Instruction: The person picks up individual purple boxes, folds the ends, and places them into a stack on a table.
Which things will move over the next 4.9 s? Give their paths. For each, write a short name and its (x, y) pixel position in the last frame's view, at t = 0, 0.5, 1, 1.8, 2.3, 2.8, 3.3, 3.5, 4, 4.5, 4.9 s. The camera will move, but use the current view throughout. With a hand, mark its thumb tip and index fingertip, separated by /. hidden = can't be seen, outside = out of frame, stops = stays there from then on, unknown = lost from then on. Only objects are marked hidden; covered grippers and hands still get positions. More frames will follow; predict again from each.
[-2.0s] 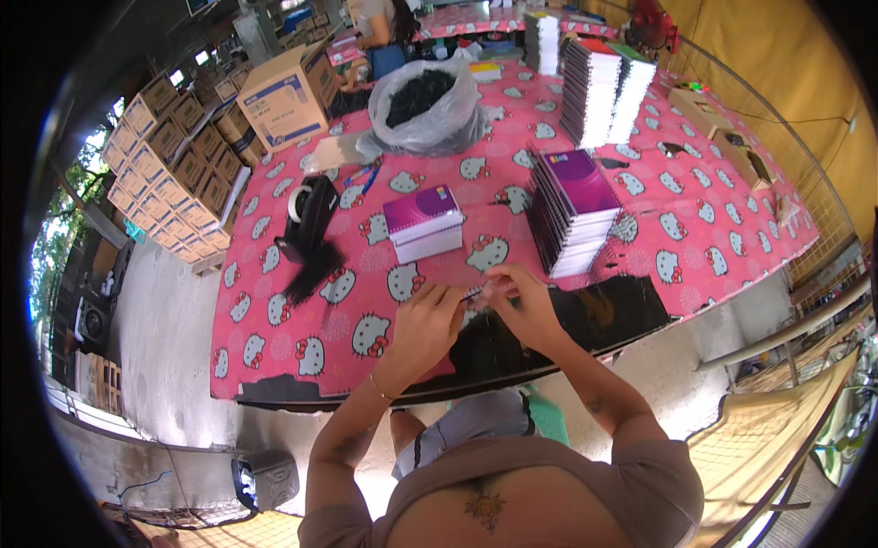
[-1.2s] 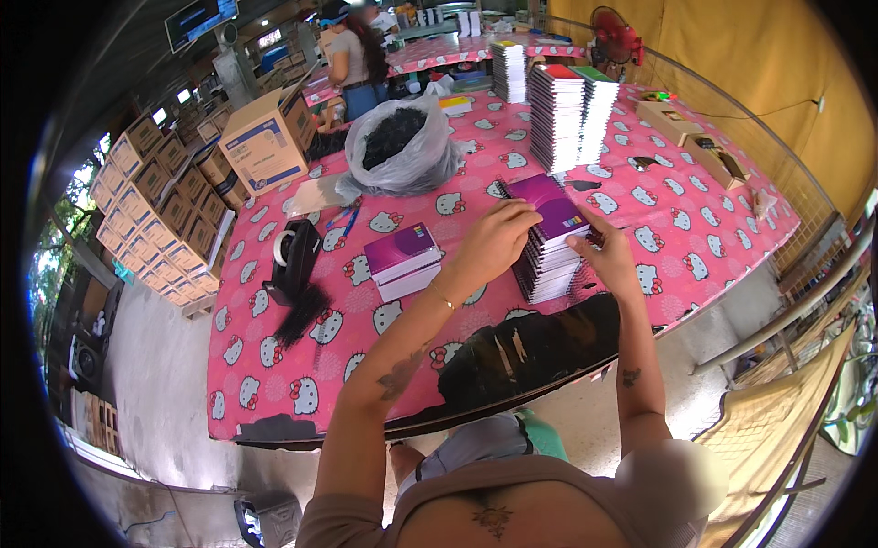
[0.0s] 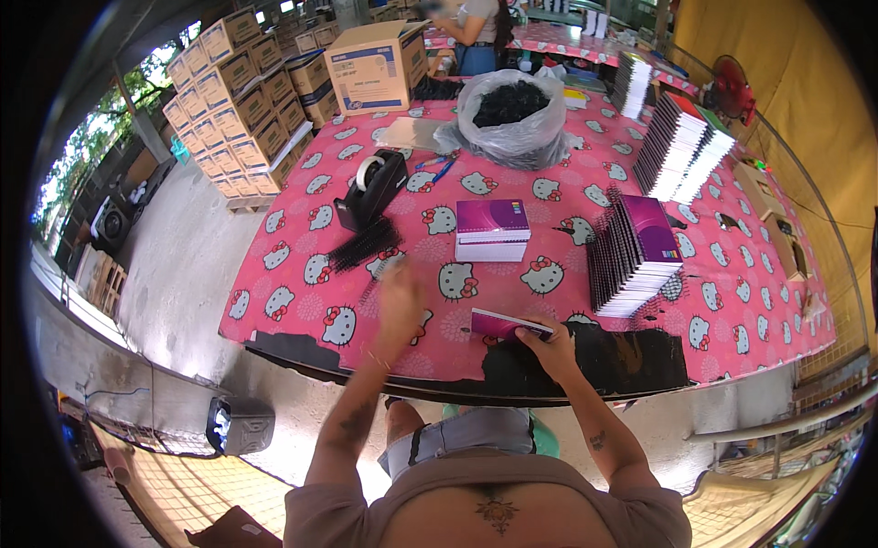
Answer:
black spiral coil: hidden hidden hidden (448, 322) (451, 312) (455, 307) hidden hidden hidden hidden (470, 288)
left hand: (426, 283)/(422, 263) (383, 257)/(376, 252) (468, 317)/(468, 299) (465, 320)/(467, 305) (463, 318)/(465, 302) (472, 318)/(473, 305) (494, 338)/(485, 296) (482, 322)/(479, 300) (478, 323)/(480, 310) (489, 335)/(482, 294) (492, 344)/(479, 292)
right hand: (520, 331)/(520, 321) (512, 330)/(511, 322) (515, 332)/(512, 321) (514, 336)/(512, 322) (514, 334)/(512, 321) (514, 338)/(513, 324) (516, 334)/(515, 319) (512, 335)/(511, 320) (511, 337)/(508, 323) (513, 332)/(511, 318) (507, 325)/(505, 310)

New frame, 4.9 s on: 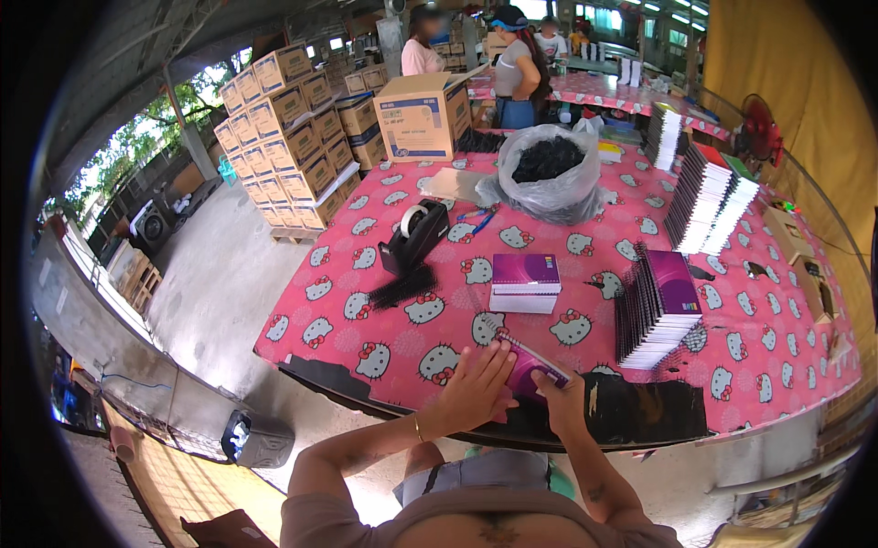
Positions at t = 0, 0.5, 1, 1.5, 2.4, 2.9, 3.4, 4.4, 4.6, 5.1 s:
purple notebook: (528, 370) (525, 373) (521, 378) (525, 370) (515, 385) (509, 390) (506, 391) (505, 394) (505, 394) (519, 385)
black spiral coil: (499, 336) (463, 320) hidden hidden hidden hidden hidden hidden hidden hidden
left hand: (516, 390)/(507, 340) (522, 390)/(509, 336) (508, 373)/(511, 348) (528, 395)/(516, 342) (510, 383)/(513, 366) (509, 384)/(505, 373) (509, 389)/(505, 375) (502, 393)/(498, 382) (505, 395)/(504, 378) (526, 415)/(516, 365)
right hand: (531, 373)/(531, 359) (523, 380)/(521, 370) (525, 378)/(523, 370) (525, 376)/(524, 365) (513, 387)/(509, 375) (522, 387)/(522, 372) stops

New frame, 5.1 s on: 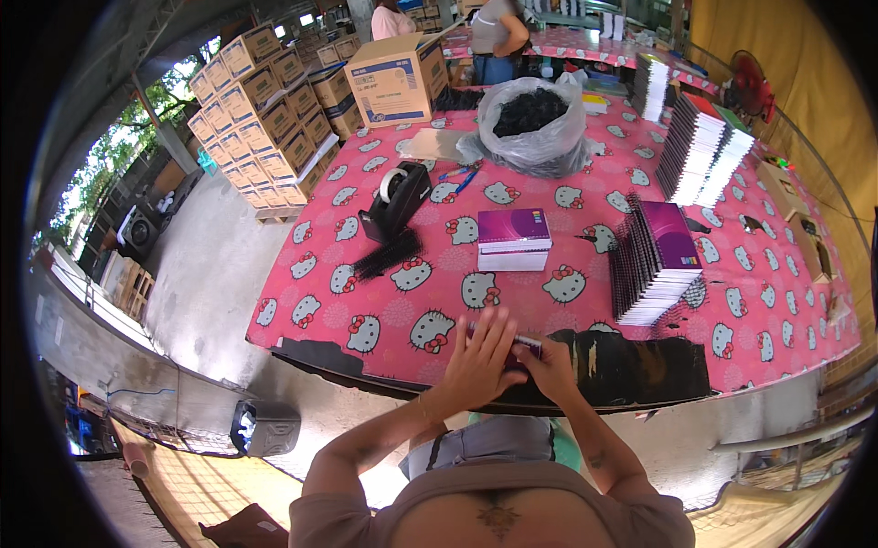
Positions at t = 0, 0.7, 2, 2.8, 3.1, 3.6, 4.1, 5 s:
purple notebook: (513, 348) (513, 352) (519, 345) (515, 343) (496, 323) (508, 335) (515, 338) (669, 232)
black spiral coil: hidden (457, 333) hidden hidden (499, 312) (480, 315) (518, 327) hidden
left hand: (523, 379)/(509, 328) (514, 351)/(514, 336) (518, 346)/(521, 330) (518, 344)/(516, 331) (528, 375)/(522, 329) (520, 330)/(520, 319) (518, 338)/(519, 323) (541, 243)/(543, 227)
right hand: (515, 351)/(513, 338) (517, 354)/(516, 339) (529, 349)/(533, 334) (529, 349)/(530, 339) (530, 341)/(532, 330) (529, 339)/(530, 328) (538, 336)/(537, 330) (683, 232)/(691, 216)

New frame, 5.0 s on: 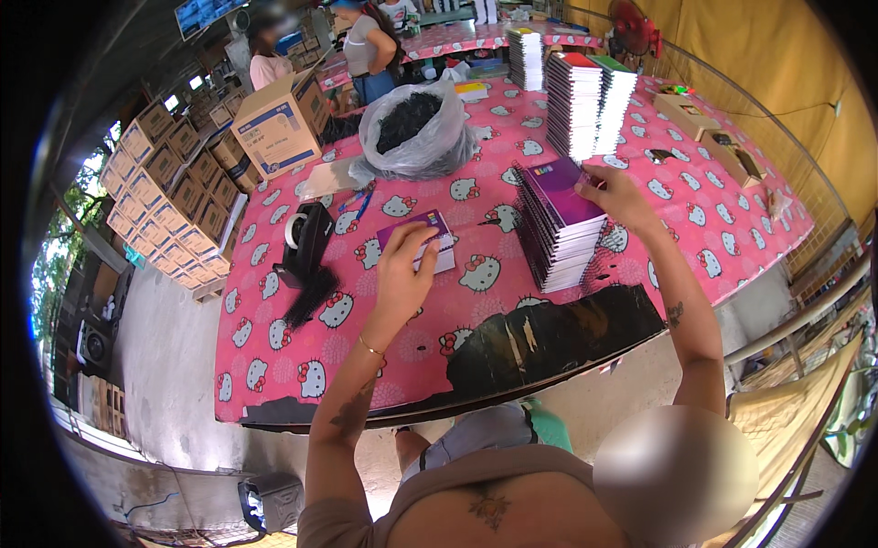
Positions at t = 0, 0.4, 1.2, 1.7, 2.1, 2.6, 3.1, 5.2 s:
purple notebook: (416, 233) (410, 235) (418, 237) (413, 238) (406, 228) (433, 313) (434, 320) (438, 318)
black spiral coil: hidden hidden hidden hidden hidden hidden (323, 301) (385, 320)
left hand: (436, 244)/(434, 228) (408, 259)/(410, 246) (396, 234)/(396, 231) (393, 236)/(392, 235) (391, 242)/(391, 233) (427, 318)/(421, 297) (348, 312)/(342, 297) (393, 323)/(391, 312)
right hand: (578, 187)/(584, 169) (571, 192)/(583, 160) (446, 256)/(450, 229) (450, 239)/(439, 223) (429, 233)/(436, 196) (445, 318)/(445, 301) (444, 323)/(440, 312) (449, 320)/(440, 308)

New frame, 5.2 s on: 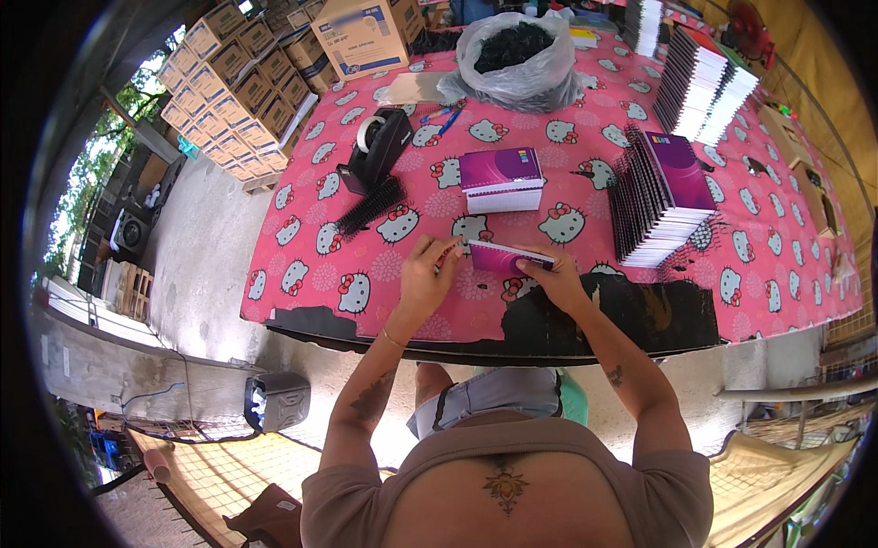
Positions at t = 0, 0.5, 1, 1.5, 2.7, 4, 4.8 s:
purple notebook: (508, 259) (502, 262) (500, 271) (510, 265) (511, 294) (505, 290) (518, 273)
left hand: (460, 253)/(460, 240) (466, 257)/(464, 244) (468, 256)/(470, 239) (503, 268)/(466, 218) (497, 290)/(502, 272) (499, 293)/(500, 259) (509, 268)/(515, 250)
right hand: (519, 264)/(512, 248) (516, 269)/(508, 253) (513, 270)/(505, 254) (512, 269)/(507, 251) (514, 295)/(508, 276) (501, 294)/(497, 278) (510, 274)/(504, 256)

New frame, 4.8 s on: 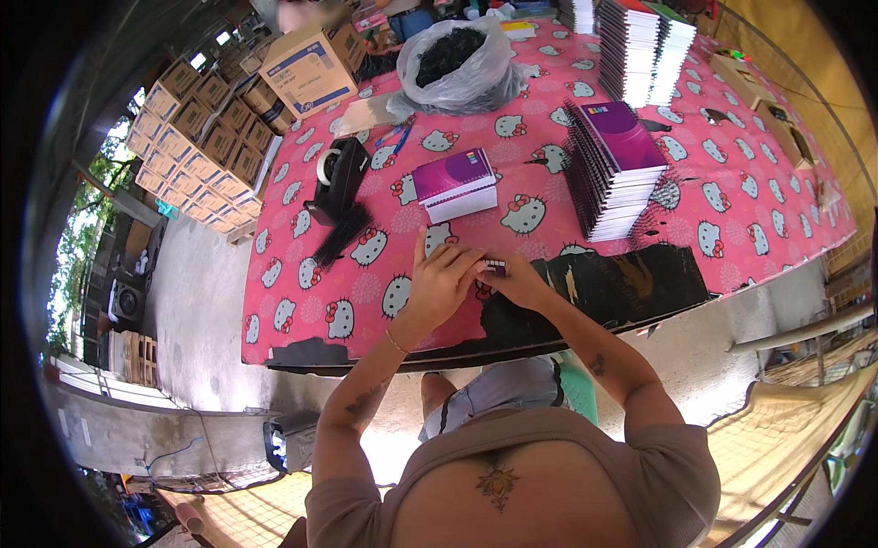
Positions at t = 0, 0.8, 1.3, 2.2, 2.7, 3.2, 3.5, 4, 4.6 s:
purple notebook: (480, 270) (488, 275) (489, 257) (621, 129) stops
purple notebook: (451, 174) (451, 174) (451, 174) (451, 174) (447, 173) (500, 283) (513, 284) (499, 281) (503, 280)
left hand: (477, 267)/(479, 249) (486, 269)/(483, 255) (472, 260)/(475, 246) (590, 148)/(607, 135) (447, 203)/(450, 186) (486, 274)/(493, 262) (499, 273)/(504, 262) (484, 282)/(500, 265) (475, 287)/(477, 258)
right hand: (481, 273)/(472, 257) (506, 269)/(511, 263) (535, 252)/(532, 230) (654, 145)/(649, 125) (561, 259)/(560, 230) (571, 278)/(570, 241) (763, 222)/(751, 209) (713, 216)/(706, 217) (513, 282)/(518, 269)

